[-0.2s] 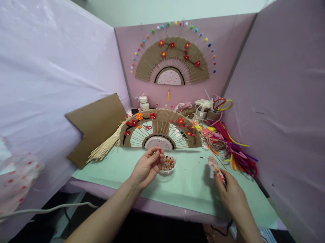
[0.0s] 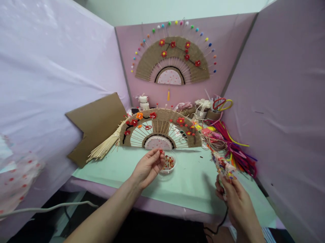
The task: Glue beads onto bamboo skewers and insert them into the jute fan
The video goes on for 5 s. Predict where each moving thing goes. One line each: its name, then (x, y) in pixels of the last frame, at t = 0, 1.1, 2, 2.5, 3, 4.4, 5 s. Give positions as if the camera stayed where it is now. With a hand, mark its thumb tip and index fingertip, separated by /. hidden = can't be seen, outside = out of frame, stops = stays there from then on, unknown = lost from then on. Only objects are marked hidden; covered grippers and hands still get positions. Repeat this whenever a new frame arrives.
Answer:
floral patterned hot glue gun: (223, 169) (188, 182) (185, 181) stops
small red bead: (161, 152) (164, 159) stops
left hand: (161, 152)/(159, 150) (164, 158)/(162, 157) (165, 157)/(163, 158) (166, 159)/(163, 155) stops
right hand: (220, 174)/(216, 180) (190, 190)/(178, 193) (188, 188)/(174, 188) (187, 188)/(174, 187) (187, 188)/(175, 190) (188, 188)/(175, 191) (188, 188)/(175, 188)

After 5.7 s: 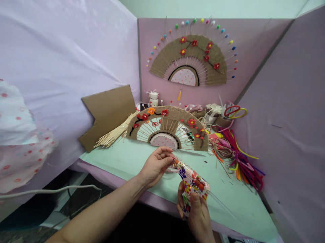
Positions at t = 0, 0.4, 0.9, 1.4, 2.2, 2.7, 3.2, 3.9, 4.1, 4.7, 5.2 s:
floral patterned hot glue gun: (191, 182) (192, 182) (192, 182) (190, 181) (207, 175) (203, 175) stops
left hand: (175, 158)/(170, 152) (174, 158)/(170, 152) (174, 158)/(171, 152) (174, 157)/(169, 151) (201, 102)/(195, 95) (203, 108)/(200, 101) (198, 109)/(198, 103) (197, 110)/(198, 105) stops
right hand: (191, 189)/(179, 188) (191, 190)/(179, 190) (191, 190)/(179, 191) (191, 190)/(179, 192) (208, 183)/(210, 174) (207, 131)/(209, 122) (191, 118)/(192, 113) stops

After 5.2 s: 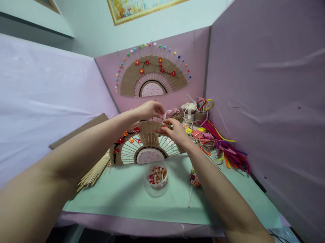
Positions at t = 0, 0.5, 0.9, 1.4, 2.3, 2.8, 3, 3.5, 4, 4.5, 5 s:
left hand: (163, 119)/(163, 115) (155, 120)/(157, 119) (151, 150)/(154, 149) (143, 150)/(146, 149) (141, 155)/(144, 149) stops
right hand: (163, 127)/(162, 124) (166, 120)/(164, 118) (164, 119)/(162, 118) (163, 119)/(161, 119) (165, 120)/(161, 119) (166, 120)/(161, 119) (165, 120)/(161, 119) (165, 126)/(166, 113) (159, 159)/(151, 150) (162, 121)/(162, 121) (163, 119)/(163, 121)

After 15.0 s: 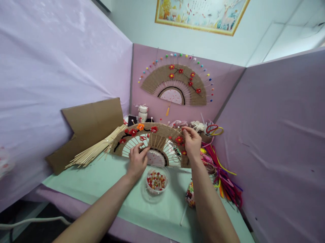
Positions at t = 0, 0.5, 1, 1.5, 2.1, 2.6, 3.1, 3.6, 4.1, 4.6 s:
right hand: (184, 130)/(181, 128) (184, 130)/(181, 128) (184, 130)/(181, 128) (184, 130)/(182, 127) (184, 131)/(182, 129) (184, 131)/(182, 129) (186, 130)/(188, 124) (246, 165)/(259, 166) (233, 199)/(229, 193) (233, 202)/(230, 196)

